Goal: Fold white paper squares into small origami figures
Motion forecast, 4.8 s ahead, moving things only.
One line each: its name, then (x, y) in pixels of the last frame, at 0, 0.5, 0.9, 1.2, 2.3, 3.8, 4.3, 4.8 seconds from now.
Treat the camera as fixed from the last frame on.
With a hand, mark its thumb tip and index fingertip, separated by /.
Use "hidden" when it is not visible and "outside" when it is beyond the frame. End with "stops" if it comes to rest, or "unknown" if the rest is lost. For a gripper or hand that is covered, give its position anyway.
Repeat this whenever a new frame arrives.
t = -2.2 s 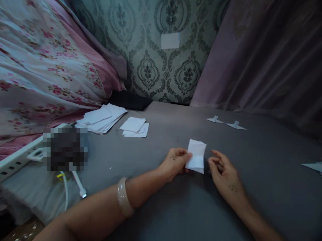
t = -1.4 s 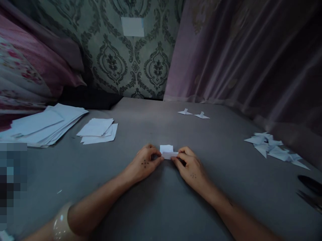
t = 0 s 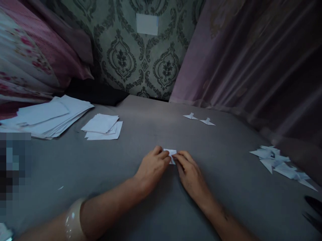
white folded paper square: (170, 156) (170, 156) (171, 155) (170, 158) (169, 161) (169, 162) (172, 163) (181, 163)
left hand: (167, 163)/(170, 161) (168, 169)/(167, 165) (166, 165)/(165, 166) (167, 168)/(165, 168) (164, 161)/(161, 164) (158, 173)/(159, 180) (167, 167)/(167, 165) (173, 168)/(177, 165)
right hand: (178, 162)/(171, 157) (179, 172)/(173, 159) (179, 167)/(175, 156) (179, 165)/(172, 162) (175, 161)/(178, 167) (187, 181)/(174, 171) (190, 167)/(183, 158) (186, 166)/(180, 161)

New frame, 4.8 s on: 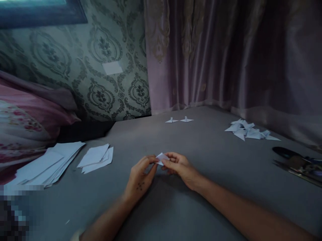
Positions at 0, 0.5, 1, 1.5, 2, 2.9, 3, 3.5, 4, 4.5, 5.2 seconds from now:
white folded paper square: (162, 159) (158, 163) (160, 168) (164, 163) (155, 171) (155, 172) (156, 172) (162, 175) (152, 165) (152, 161) (154, 157)
left hand: (156, 164)/(159, 161) (156, 161)/(154, 152) (159, 164)/(158, 155) (157, 160)/(157, 160) (154, 157)/(154, 161) (157, 157)/(157, 159) (157, 157)/(157, 159) (164, 166)/(160, 159) (151, 158)/(148, 155) (147, 157)/(141, 148) (156, 167)/(157, 170)
right hand: (163, 158)/(162, 157) (161, 167)/(159, 159) (160, 164)/(160, 164) (165, 158)/(166, 154) (159, 166)/(157, 168) (162, 163)/(159, 163) (162, 164)/(159, 164) (163, 165)/(166, 165) (171, 163)/(161, 157) (167, 164)/(160, 167) (167, 166)/(165, 169)

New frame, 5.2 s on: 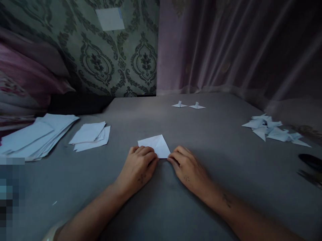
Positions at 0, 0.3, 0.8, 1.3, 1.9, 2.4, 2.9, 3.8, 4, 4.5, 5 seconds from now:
white folded paper square: (155, 147) (155, 146) (155, 145) (155, 145) (155, 146) (157, 145) (159, 144) (160, 144) (161, 144) (159, 144) (152, 136)
left hand: (157, 159)/(158, 161) (157, 155)/(155, 156) (157, 153)/(154, 153) (157, 154)/(154, 152) (151, 156)/(153, 156) (151, 154)/(155, 154) (157, 155)/(160, 154) (164, 168)/(169, 158) (166, 168)/(172, 157) (159, 157)/(162, 157) (147, 149)/(152, 136)
right hand: (170, 158)/(168, 161) (171, 156)/(169, 158) (171, 155)/(171, 159) (174, 155)/(167, 155) (170, 164)/(161, 161) (171, 166)/(160, 160) (174, 165)/(162, 163) (188, 161)/(173, 163) (187, 161)/(173, 164) (172, 146)/(170, 143) (164, 148)/(159, 146)

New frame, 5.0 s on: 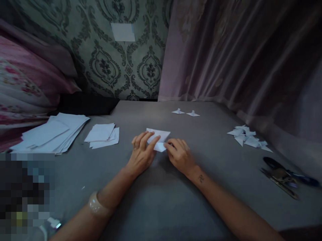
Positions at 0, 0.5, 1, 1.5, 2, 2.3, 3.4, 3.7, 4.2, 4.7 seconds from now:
white folded paper square: (158, 139) (159, 146) (160, 144) (161, 145) (161, 144) (160, 144) (164, 142) (161, 143) (162, 142) (165, 144)
left hand: (155, 149)/(159, 139) (162, 157)/(160, 157) (160, 150)/(159, 150) (161, 151)/(160, 150) (162, 152)/(161, 152) (161, 153)/(161, 150) (162, 156)/(164, 155) (154, 151)/(154, 149) (155, 147)/(158, 143) (161, 154)/(166, 153)
right hand: (168, 149)/(163, 147) (172, 156)/(168, 155) (171, 152)/(169, 154) (177, 153)/(173, 152) (172, 155)/(166, 153) (170, 158)/(165, 156) (171, 159)/(165, 153) (170, 160)/(164, 152) (169, 161)/(163, 153) (172, 162)/(164, 156)

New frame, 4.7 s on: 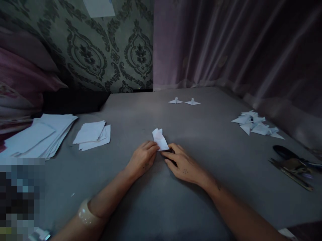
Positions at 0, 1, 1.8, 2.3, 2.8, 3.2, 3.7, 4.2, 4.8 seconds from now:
left hand: (156, 151)/(162, 150) (159, 156)/(167, 152) (156, 153)/(166, 149) (151, 148)/(155, 145) (160, 158)/(159, 156) (159, 151)/(158, 153) (148, 149)/(151, 138) (159, 154)/(158, 152) (156, 150)/(156, 150)
right hand: (168, 160)/(159, 154) (180, 154)/(172, 156) (176, 146)/(172, 145) (170, 146)/(165, 146) (168, 157)/(167, 156) (169, 152)/(168, 154) (172, 157)/(164, 155) (176, 159)/(167, 159) (171, 157)/(161, 151)

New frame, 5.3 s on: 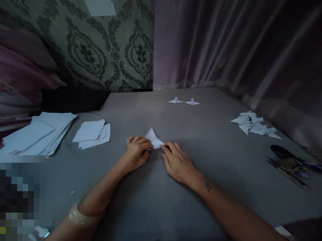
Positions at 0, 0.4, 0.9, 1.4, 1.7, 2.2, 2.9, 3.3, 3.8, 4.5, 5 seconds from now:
left hand: (145, 151)/(153, 150) (147, 142)/(149, 132) (154, 150)/(157, 149) (155, 153)/(161, 150) (154, 152)/(162, 149) (155, 151)/(166, 147) (145, 144)/(150, 136) (150, 147)/(153, 147) (158, 151)/(157, 151) (158, 146)/(156, 149) (145, 147)/(143, 132)
right hand: (164, 155)/(160, 148) (164, 156)/(159, 149) (167, 154)/(159, 149) (173, 152)/(162, 148) (174, 150)/(165, 148) (174, 148)/(167, 147) (170, 147)/(166, 141) (170, 147)/(166, 140) (167, 151)/(161, 149) stops

